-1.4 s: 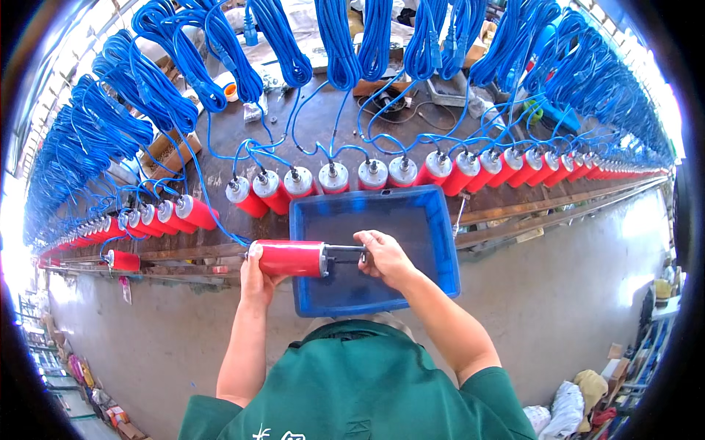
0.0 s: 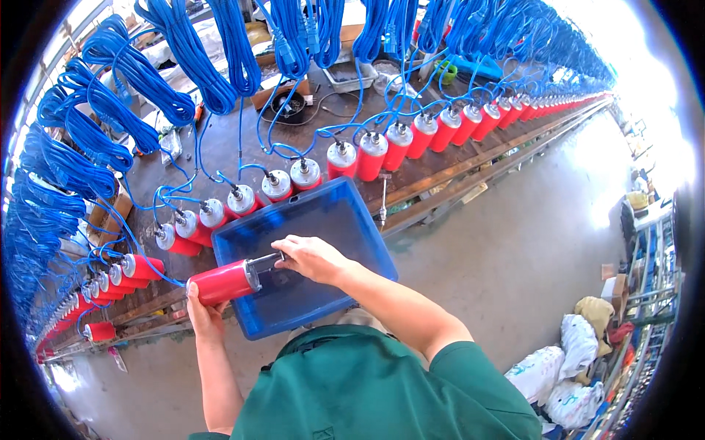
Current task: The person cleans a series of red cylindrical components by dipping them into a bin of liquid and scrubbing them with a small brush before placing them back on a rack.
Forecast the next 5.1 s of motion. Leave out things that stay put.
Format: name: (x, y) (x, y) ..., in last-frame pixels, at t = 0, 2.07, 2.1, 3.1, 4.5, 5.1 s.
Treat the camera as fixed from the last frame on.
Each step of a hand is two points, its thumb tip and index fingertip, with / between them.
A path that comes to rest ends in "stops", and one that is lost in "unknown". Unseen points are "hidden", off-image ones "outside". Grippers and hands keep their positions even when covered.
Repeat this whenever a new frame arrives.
red cylinder with blue cable: (222, 284) (224, 283) (224, 283) (249, 277) (286, 255) (286, 255)
T-handled metal tube tool: (267, 258) (274, 252) (274, 252) (287, 257) (329, 229) (329, 229)
metal air nozzle on yellow hose: (383, 198) (316, 275) (315, 276) (465, 193) (416, 173) (414, 181)
left hand: (189, 283)/(202, 276) (192, 283)/(208, 277) (192, 283)/(208, 277) (237, 276)/(221, 269) (295, 293)/(283, 277) (300, 290)/(289, 276)
right hand: (278, 267)/(276, 242) (301, 233)/(296, 238) (301, 233)/(296, 238) (477, 161)/(469, 158) (418, 191)/(418, 178) (412, 223)/(414, 215)

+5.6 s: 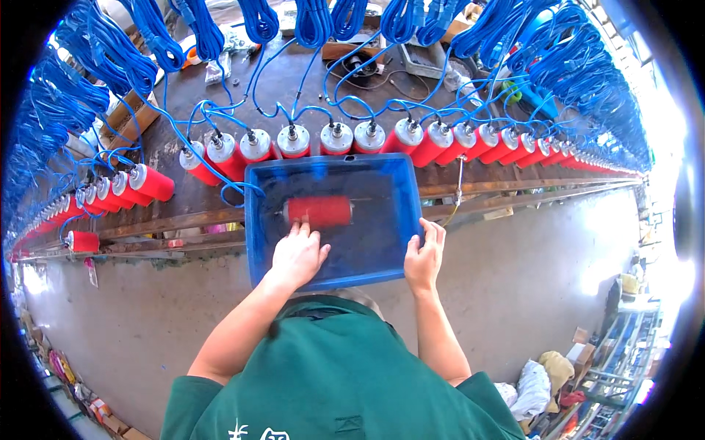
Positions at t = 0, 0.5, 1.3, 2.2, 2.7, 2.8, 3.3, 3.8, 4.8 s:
red cylinder with blue cable: (319, 211) (319, 211) (319, 211) (319, 211) (324, 213) (324, 212) (318, 211) (296, 212) (244, 230)
T-handled metal tube tool: (371, 199) (371, 199) (371, 199) (371, 199) (373, 201) (372, 200) (363, 201) (349, 211) (303, 214)
left hand: (328, 248)/(313, 236) (333, 251)/(318, 236) (332, 253)/(317, 238) (322, 246)/(314, 229) (316, 220)/(319, 198) (317, 230)/(324, 196) (310, 224)/(330, 188) (276, 228)/(314, 191) (241, 248)/(262, 207)
right hand: (418, 237)/(424, 220) (418, 237)/(424, 221) (419, 237)/(424, 221) (415, 237)/(422, 221) (412, 237)/(420, 221) (411, 237)/(419, 221) (407, 236)/(416, 220) (404, 234)/(411, 218) (307, 221)/(311, 195)

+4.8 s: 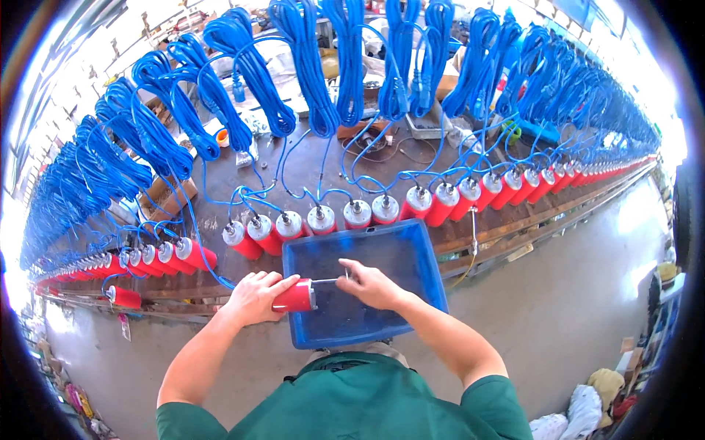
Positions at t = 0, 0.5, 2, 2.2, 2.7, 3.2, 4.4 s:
right hand: (338, 287)/(340, 264) (353, 290)/(362, 282) (356, 272)/(346, 265) (355, 275)/(346, 278) (359, 280)/(360, 276) (351, 280)/(343, 265) (339, 291)/(343, 283)

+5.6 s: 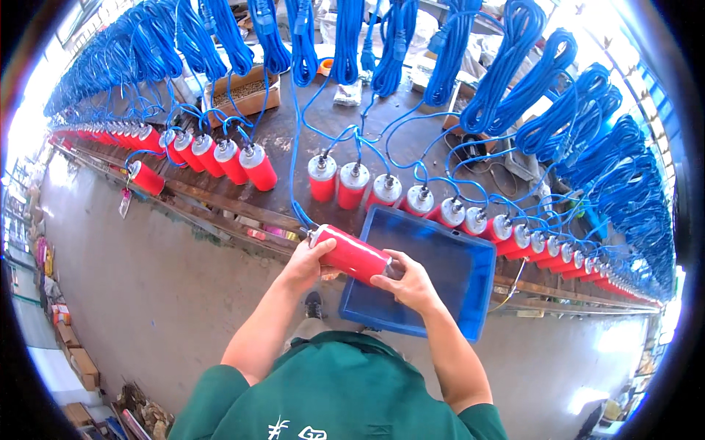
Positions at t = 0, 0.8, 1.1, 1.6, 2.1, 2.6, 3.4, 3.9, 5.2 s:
red cylinder with blue cable: (351, 254) (293, 180) (291, 176) stops
red cylinder with blue cable: (322, 178) (322, 178) (322, 178) (322, 178) (322, 186) (319, 221) (345, 257) stops
T-handled metal tube tool: (397, 267) (453, 309) (449, 315) (443, 316) (444, 325) (443, 309) (412, 282) (399, 288) (397, 286)
left hand: (334, 239)/(338, 237) (308, 180)/(283, 159) (303, 176)/(280, 153) (320, 200)/(300, 169) (336, 193)/(324, 166) (312, 222)/(294, 197) (315, 229)/(329, 235) stops
right hand: (373, 279)/(384, 252) (440, 305)/(443, 299) (435, 308)/(438, 304) (442, 311)/(442, 308) (443, 323)/(443, 319) (437, 321)/(441, 307) (423, 293)/(426, 286) (406, 295)/(408, 288) (420, 283)/(415, 309)

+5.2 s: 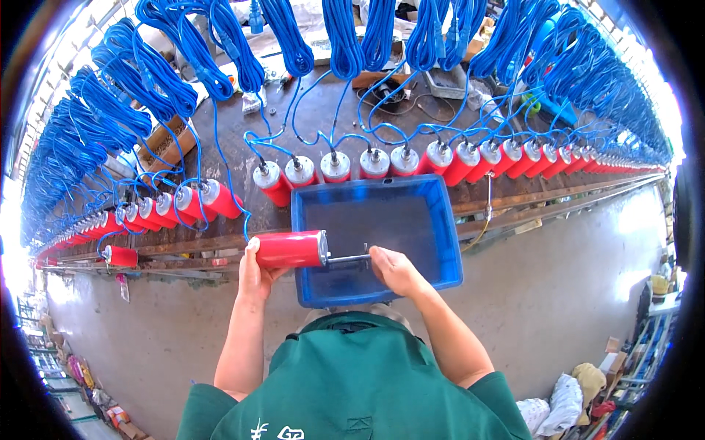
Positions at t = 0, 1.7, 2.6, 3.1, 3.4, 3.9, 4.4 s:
metal air nozzle on yellow hose: (489, 196) (489, 196) (489, 196) (489, 196) (489, 196) (487, 197) (492, 264)
left hand: (254, 238)/(273, 235) (253, 238)/(273, 236) (256, 237)/(274, 236) (253, 241)/(271, 236) (245, 245)/(264, 240) (242, 243)/(257, 238) (247, 240)/(265, 236)
right hand: (372, 247)/(380, 273) (365, 261)/(363, 251) (365, 262)/(361, 251) (361, 242)/(361, 261) (470, 201)/(473, 201) (483, 203)/(489, 198) (504, 242)/(505, 233)

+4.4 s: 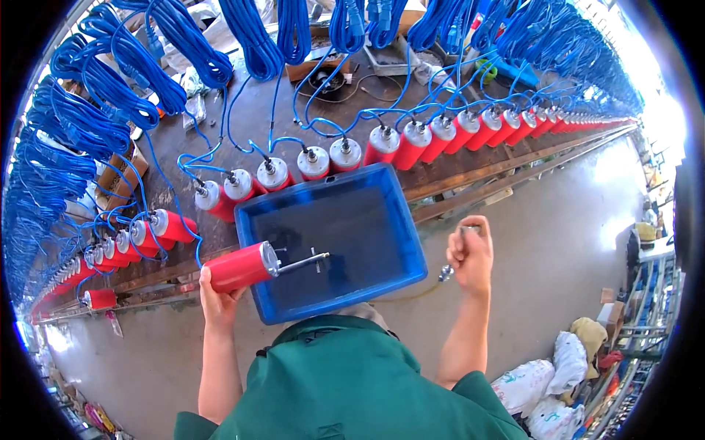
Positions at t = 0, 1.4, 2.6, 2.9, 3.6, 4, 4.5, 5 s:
red cylinder with blue cable: (240, 267) (240, 267) (315, 243) stops
T-handled metal tube tool: (303, 263) (299, 256) (368, 241) stops
metal air nozzle on yellow hose: (456, 253) (373, 255) (453, 176) (443, 172) stops
left hand: (201, 266)/(220, 257) (205, 267)/(220, 258) (295, 263)/(287, 251) (316, 277)/(305, 260) (324, 274)/(315, 264) (327, 272)/(313, 255) (268, 275)/(267, 258) (255, 252)/(241, 240)
right hand: (468, 226)/(467, 215) (362, 227)/(361, 214) (452, 186)/(456, 177) (442, 194)/(442, 176) (411, 251)/(410, 228) (407, 229)/(399, 209) (409, 221)/(403, 210) (418, 232)/(422, 213)

